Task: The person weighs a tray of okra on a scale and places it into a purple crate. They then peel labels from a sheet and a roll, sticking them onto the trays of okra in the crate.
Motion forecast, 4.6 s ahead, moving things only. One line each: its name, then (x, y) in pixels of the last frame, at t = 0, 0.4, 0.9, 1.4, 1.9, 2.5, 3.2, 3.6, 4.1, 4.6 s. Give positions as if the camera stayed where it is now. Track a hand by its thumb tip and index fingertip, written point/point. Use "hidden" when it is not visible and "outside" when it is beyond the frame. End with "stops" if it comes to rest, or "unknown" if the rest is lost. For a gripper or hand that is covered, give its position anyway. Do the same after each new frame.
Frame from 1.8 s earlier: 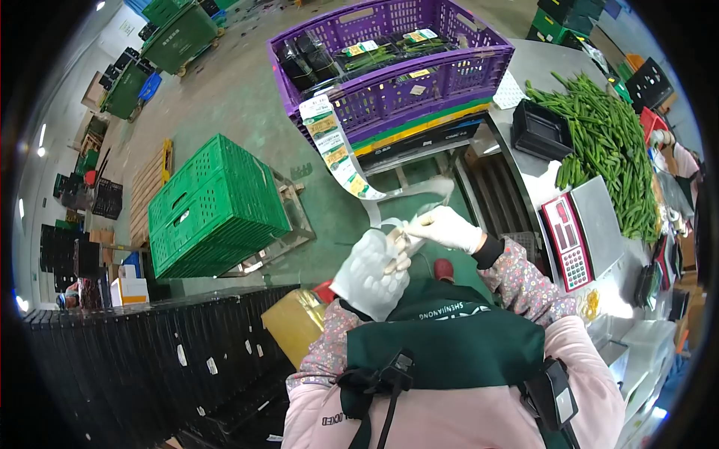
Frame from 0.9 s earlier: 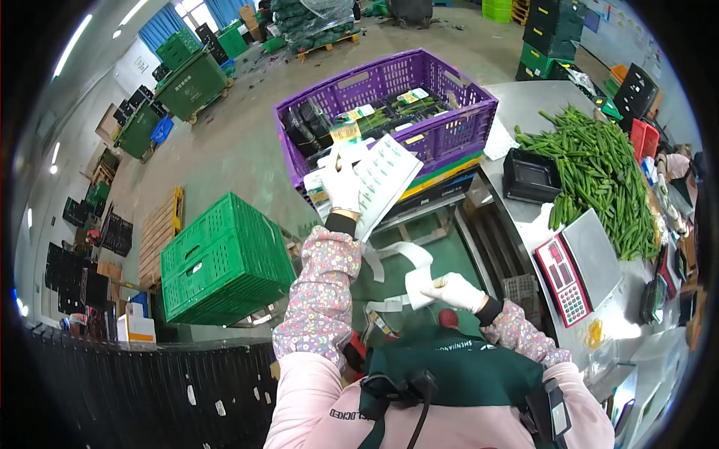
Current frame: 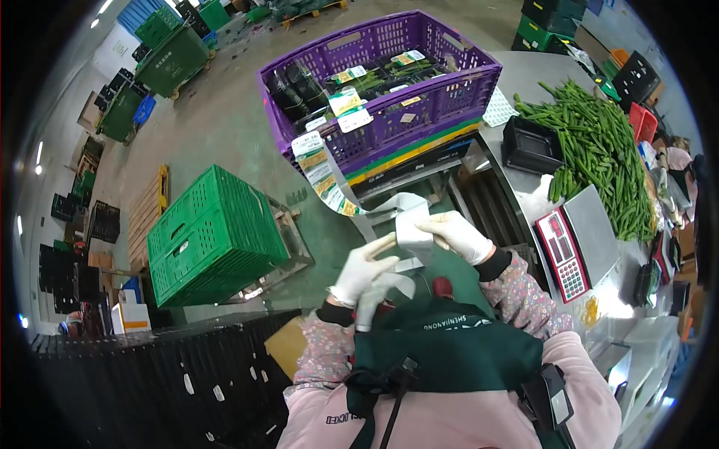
sheet of small round green stickers: (376, 297) (354, 292) (345, 306) (342, 307) (293, 320) (383, 289) (316, 354) (309, 361) (363, 332) (386, 322)
long strip of green and yellow labels: (395, 211) (345, 228) (333, 226) (333, 230) (316, 236) (317, 220) (360, 253) (378, 270) (355, 250) (367, 246)
left hand: (393, 254)/(395, 237) (347, 252)/(353, 246) (336, 268)/(343, 260) (334, 264)/(340, 259) (305, 257)/(313, 232) (357, 240)/(315, 217) (342, 311)/(354, 296) (342, 328)/(352, 317) (362, 273)/(368, 251) (369, 261)/(372, 243)
right hand: (420, 225)/(417, 237) (417, 165)/(411, 164) (361, 103)/(362, 93) (360, 102)/(374, 85) (358, 246)/(342, 219) (321, 201)/(313, 186) (372, 205)/(367, 192) (396, 231)/(394, 220) (369, 256)/(356, 238) (385, 231)/(389, 206)

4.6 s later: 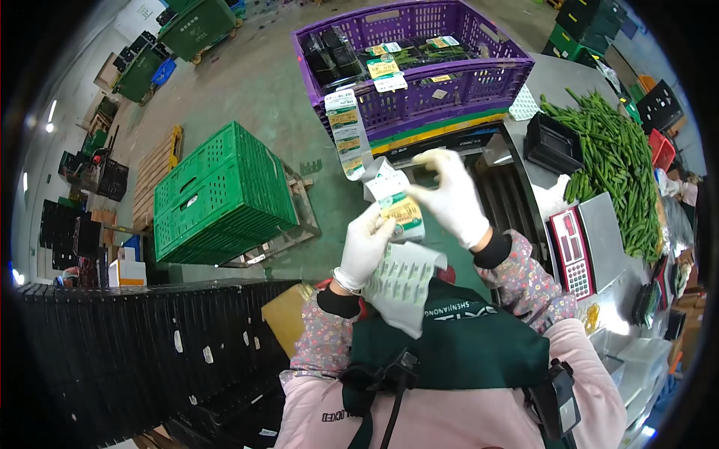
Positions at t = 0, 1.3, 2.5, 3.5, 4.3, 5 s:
sheet of small round green stickers: (402, 285) (426, 249) (447, 280) (446, 273) (454, 267) (406, 264)
long strip of green and yellow labels: (393, 202) (378, 193) (409, 228) (400, 221) (411, 224) (426, 200)
left hand: (392, 218)/(397, 202) (358, 194)/(349, 171) (418, 268)/(423, 248) (422, 251)/(420, 245) (410, 247)/(409, 243) (339, 248)/(354, 223)
right hand: (414, 188)/(421, 164) (454, 236)/(455, 224) (474, 256)/(473, 246) (472, 251)/(473, 222) (500, 219)/(493, 226) (431, 213)/(442, 224)

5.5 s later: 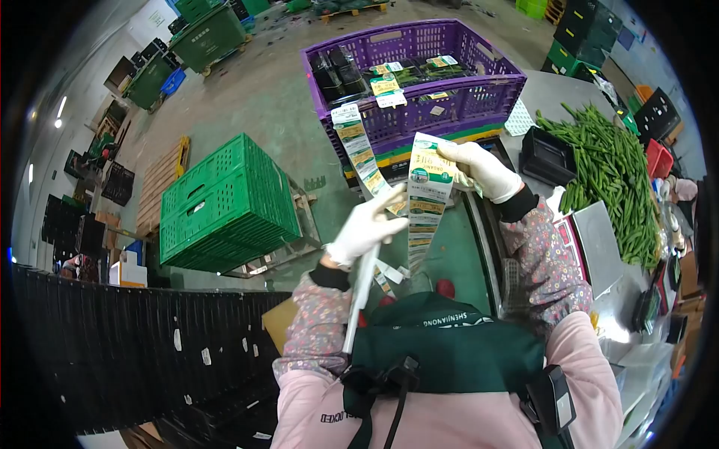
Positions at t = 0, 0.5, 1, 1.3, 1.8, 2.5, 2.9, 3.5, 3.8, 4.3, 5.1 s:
sheet of small round green stickers: (362, 292) (386, 277) (385, 275) (369, 279) (377, 281) (371, 300) (371, 291) (362, 299) (368, 305) (377, 292) (398, 261)
long strip of green and yellow labels: (428, 185) (423, 191) (417, 181) (429, 195) (425, 200) (434, 193) (417, 206) (423, 213) (435, 201) (422, 215) (385, 176)
left hand: (400, 219)/(400, 193) (420, 201)/(422, 194) (418, 200)/(419, 194) (410, 202)/(419, 201) (410, 201)/(414, 211) (424, 224)/(428, 224) (401, 195)/(419, 204) (407, 200)/(424, 207) (424, 225)/(426, 235) (408, 203)/(414, 219) (376, 171)/(376, 170)
right hand: (442, 144)/(432, 165) (446, 178)/(439, 188) (418, 186)/(430, 186) (445, 173)/(446, 186) (440, 196)/(442, 190) (449, 175)/(439, 179) (431, 210)/(432, 191) (425, 198)/(425, 198) (443, 165)/(439, 172) (426, 223)/(422, 209) (413, 210)/(418, 196)

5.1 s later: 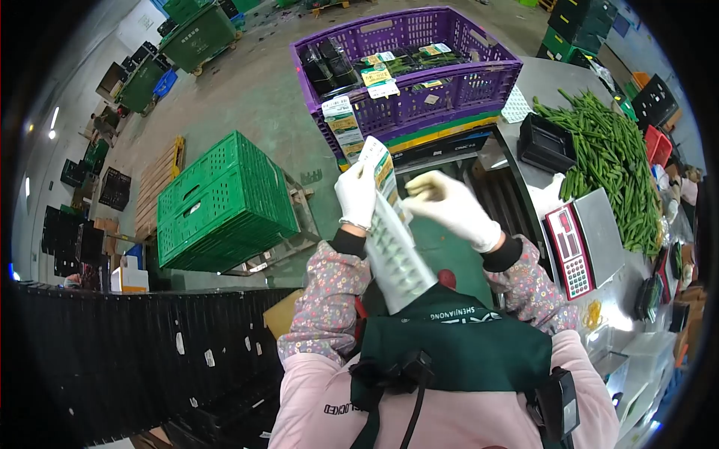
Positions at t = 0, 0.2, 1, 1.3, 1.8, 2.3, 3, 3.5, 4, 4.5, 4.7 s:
sheet of small round green stickers: (397, 256) (419, 243) (405, 206) (405, 214) (401, 213) (404, 237) (372, 273) (378, 273) (370, 280) (371, 274) (371, 272)
long strip of green and yellow labels: (380, 168) (388, 152) (370, 146) (369, 145) (369, 146) (387, 156) (425, 171) (416, 191) (428, 176) (414, 193) (412, 188)
left hand: (370, 164)/(370, 163) (377, 149)/(380, 151) (356, 150)/(357, 141) (355, 148)/(355, 140) (357, 148)/(354, 138) (369, 149)/(378, 146) (414, 197)/(417, 198) (409, 184)/(414, 188) (419, 203)/(424, 200) (405, 195)/(404, 205) (407, 194)/(410, 201)
right hand: (409, 204)/(414, 189) (390, 200)/(400, 190) (398, 189)/(400, 179) (400, 186)/(399, 182) (392, 178)/(390, 165) (415, 157)/(439, 128) (435, 116)/(453, 97) (418, 173)/(425, 159) (429, 144)/(436, 126) (424, 169)/(423, 176) (411, 181)/(416, 188)

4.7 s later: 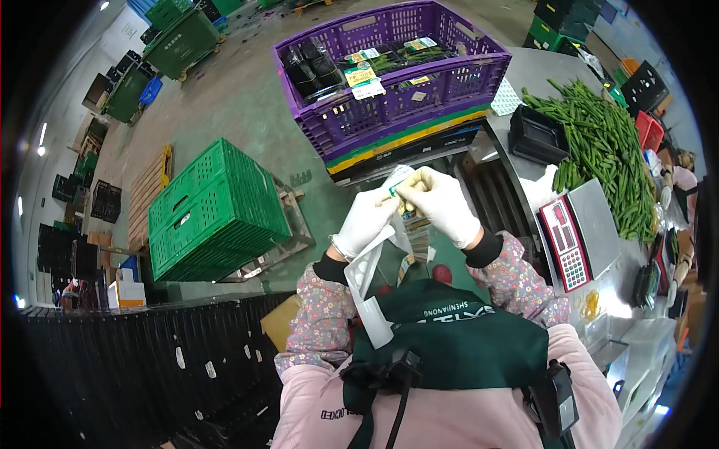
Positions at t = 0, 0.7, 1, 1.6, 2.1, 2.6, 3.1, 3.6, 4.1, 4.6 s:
sheet of small round green stickers: (364, 281) (368, 216) (376, 208) (370, 205) (364, 221) (384, 219) (386, 221) (392, 232) (327, 283) (323, 297)
long strip of green and yellow labels: (402, 193) (313, 176) (306, 171) (295, 180) (278, 194) (313, 190) (309, 176) (324, 173) (368, 182) (406, 201)
left hand: (397, 199)/(401, 206) (303, 175)/(304, 168) (302, 175)/(301, 169) (284, 185)/(284, 178) (271, 200)/(275, 192) (307, 199)/(298, 186) (301, 188)/(296, 178) (311, 180)/(300, 163) (353, 174)/(359, 159) (395, 202)/(402, 185)
right hand: (401, 187)/(406, 192) (399, 243)/(401, 220) (414, 214)/(416, 194) (413, 209)/(414, 190) (414, 207)/(412, 202) (422, 203)/(421, 205) (432, 204)/(433, 180) (424, 231)/(409, 216) (447, 179)/(438, 181) (420, 188)/(425, 209)

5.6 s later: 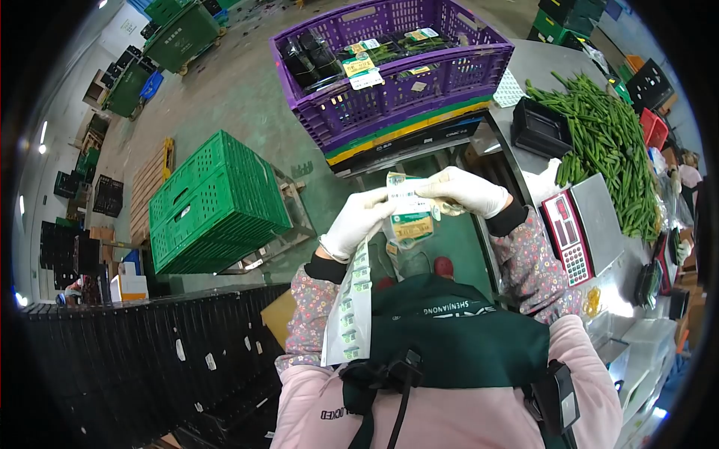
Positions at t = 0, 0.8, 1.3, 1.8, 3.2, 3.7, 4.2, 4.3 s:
sheet of small round green stickers: (351, 303) (372, 294) (354, 281) (380, 287) (343, 289) (370, 287) stops
long strip of green and yellow labels: (409, 204) (393, 193) (392, 199) (389, 186) (374, 188) (392, 200) (385, 202) (384, 193)
left hand: (398, 201)/(406, 189) (377, 187)/(387, 195) (371, 189)/(380, 201) (370, 184)/(377, 196) (341, 172)/(362, 185) (373, 188)/(381, 198) (365, 192)/(376, 181) (358, 188)/(368, 178)
right hand: (421, 191)/(425, 209) (392, 189)/(402, 192) (409, 167)/(406, 169) (387, 196)/(403, 185) (399, 177)/(405, 162) (405, 170)/(404, 160) (386, 194)/(388, 169) (400, 178)/(411, 153)

